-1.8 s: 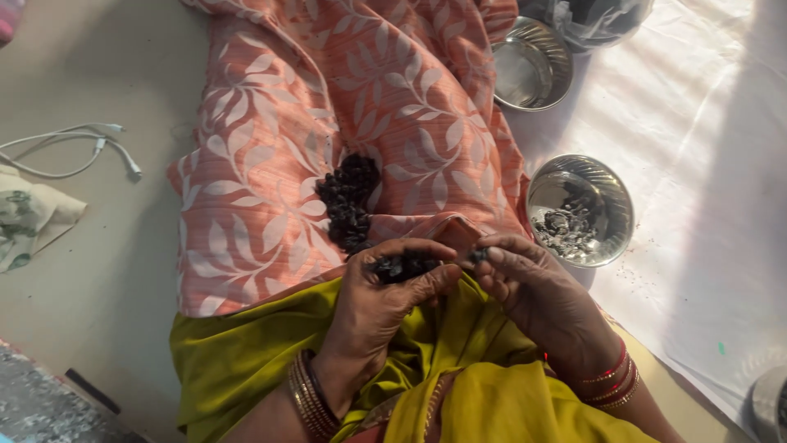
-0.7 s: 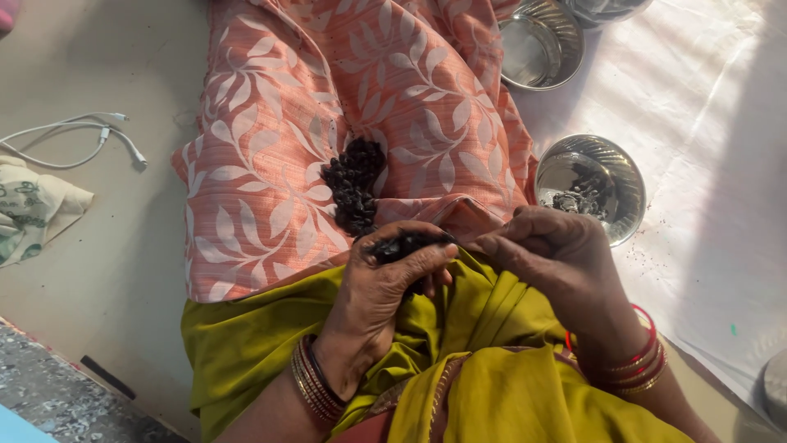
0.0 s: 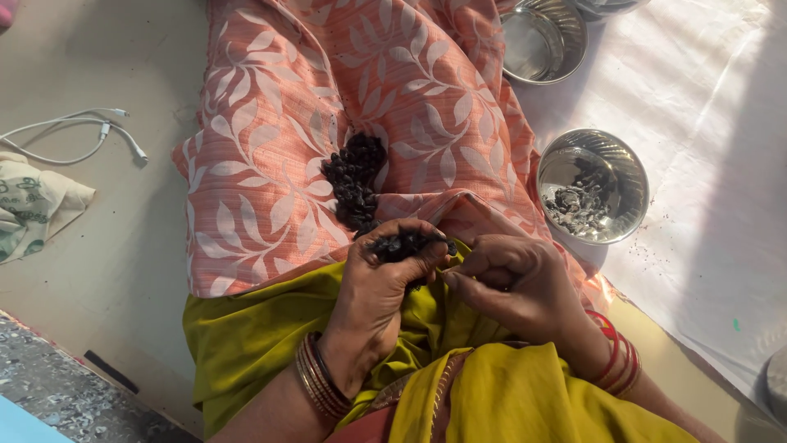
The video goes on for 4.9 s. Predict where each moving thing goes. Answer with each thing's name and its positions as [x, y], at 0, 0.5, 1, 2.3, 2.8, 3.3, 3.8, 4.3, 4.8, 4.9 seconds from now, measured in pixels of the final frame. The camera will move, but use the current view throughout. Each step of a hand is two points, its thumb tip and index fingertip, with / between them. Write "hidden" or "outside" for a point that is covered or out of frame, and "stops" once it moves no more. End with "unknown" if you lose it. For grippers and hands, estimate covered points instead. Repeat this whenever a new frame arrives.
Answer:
handful of black seeds: [401, 245] [406, 246] [428, 264] [413, 257] [409, 250] [398, 241] [397, 244] [398, 246] [396, 242] [392, 242]
left hand: [440, 250]/[434, 233] [441, 252]/[434, 238] [464, 276]/[468, 260] [459, 270]/[452, 256] [456, 257]/[454, 248] [434, 240]/[437, 234] [437, 248]/[437, 237] [442, 246]/[439, 239] [445, 243]/[443, 234] [429, 242]/[432, 229]
right hand: [460, 284]/[469, 286] [459, 279]/[472, 284] [481, 247]/[487, 257] [541, 224]/[489, 224] [554, 294]/[447, 208] [560, 208]/[510, 221] [593, 203]/[586, 181] [491, 239]/[449, 225] [503, 317]/[438, 225] [491, 310]/[440, 236]

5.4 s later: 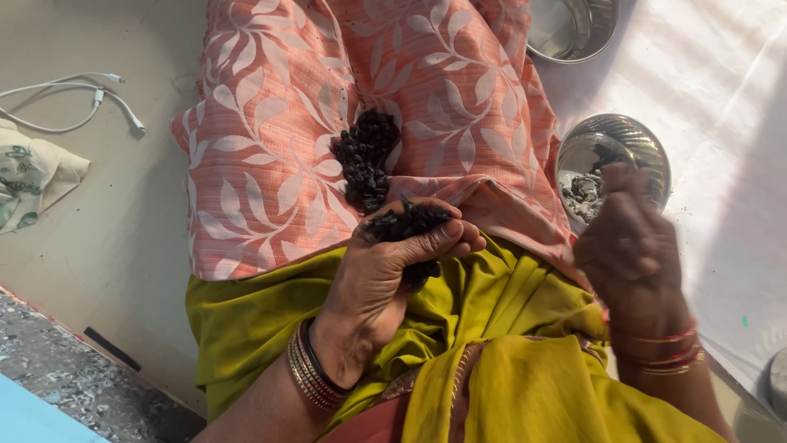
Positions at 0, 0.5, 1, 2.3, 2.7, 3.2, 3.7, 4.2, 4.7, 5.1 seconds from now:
handful of black seeds: [408, 224] [423, 231] [425, 226] [403, 245] [413, 253] [414, 247] [409, 247] [407, 246] [422, 263] [416, 246]
left hand: [452, 225]/[452, 217] [467, 241]/[466, 226] [468, 235]/[460, 220] [446, 248]/[446, 236] [460, 269]/[463, 261] [459, 262]/[458, 255] [456, 262]/[455, 256] [460, 263]/[451, 254] [472, 277]/[472, 266] [464, 266]/[464, 248]
right hand: [647, 170]/[622, 183] [624, 192]/[610, 189] [639, 190]/[526, 184] [675, 199]/[669, 212] [603, 194]/[601, 187] [596, 189]/[597, 181] [574, 183]/[571, 178] [603, 192]/[605, 178] [494, 273]/[487, 260] [483, 255]/[465, 227]

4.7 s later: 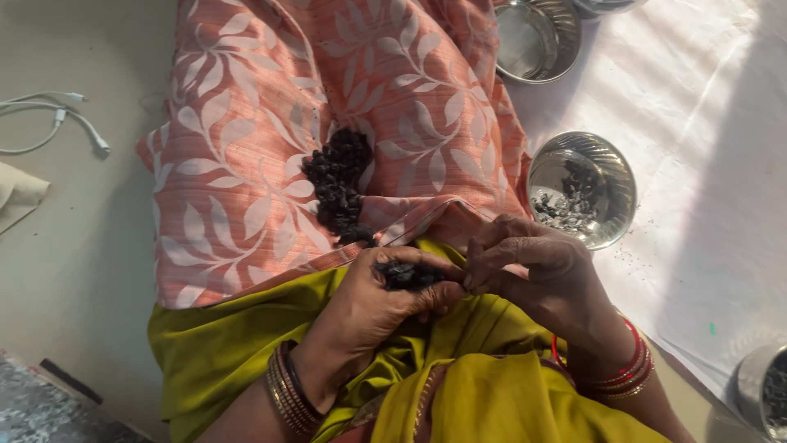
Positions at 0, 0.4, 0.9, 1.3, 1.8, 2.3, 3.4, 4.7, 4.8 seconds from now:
handful of black seeds: [407, 274] [401, 258] [399, 256] [395, 254] [410, 258] [407, 255] [407, 254] [395, 241] [393, 244]
left hand: [456, 288]/[456, 277] [448, 278]/[448, 260] [443, 262]/[440, 254] [437, 262]/[437, 248] [449, 266]/[448, 255] [447, 270]/[445, 252] [446, 266]/[451, 239] [426, 247]/[429, 232] [430, 248]/[434, 238]
right hand: [477, 284]/[471, 272] [466, 268]/[449, 240] [469, 244]/[479, 240] [460, 274]/[474, 282] [471, 240]/[487, 247] [468, 258]/[477, 267] [488, 250]/[505, 255] [539, 315]/[458, 251] [538, 267]/[465, 242]

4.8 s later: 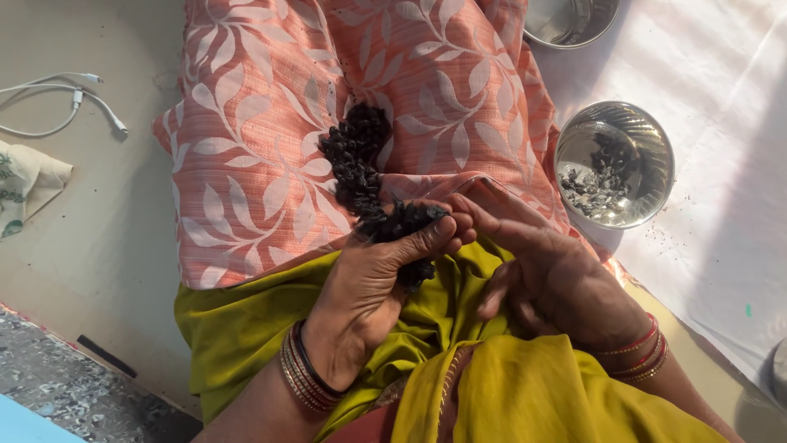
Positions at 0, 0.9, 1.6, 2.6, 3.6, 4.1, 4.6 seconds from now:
left hand: [440, 225]/[445, 215] [447, 231]/[439, 218] [456, 236]/[459, 226] [450, 232]/[451, 223] [459, 236]/[457, 230] [444, 233]/[448, 218] [452, 236]/[454, 221]
right hand: [555, 242]/[477, 219] [564, 253]/[516, 261] [592, 258]/[473, 172] [690, 189]/[668, 203] [632, 210]/[490, 175] [517, 285]/[463, 226] [614, 176]/[550, 176]

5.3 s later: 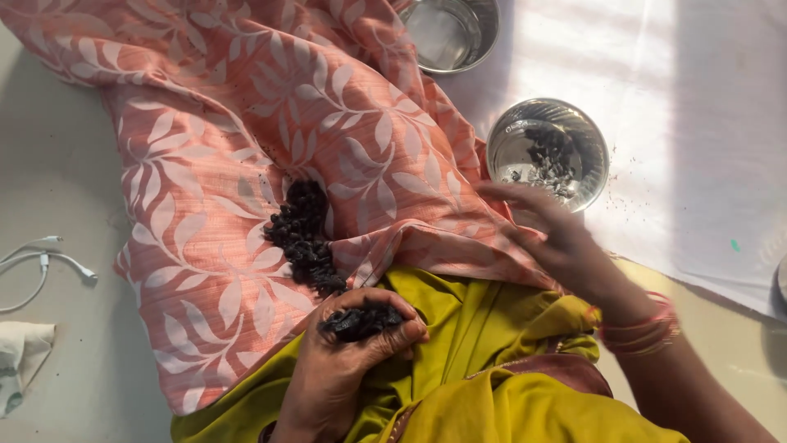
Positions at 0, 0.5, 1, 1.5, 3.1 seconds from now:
handful of black seeds: [362, 322] [354, 314] [356, 315] [340, 317] [326, 326]
left hand: [414, 330]/[407, 317] [403, 318]/[397, 305] [401, 317]/[400, 308] [384, 315]/[384, 307] [365, 326]/[368, 311]
right hand: [507, 234]/[492, 193] [458, 327]/[418, 302] [484, 207]/[466, 196] [456, 195]/[454, 191] [419, 349]/[403, 328]

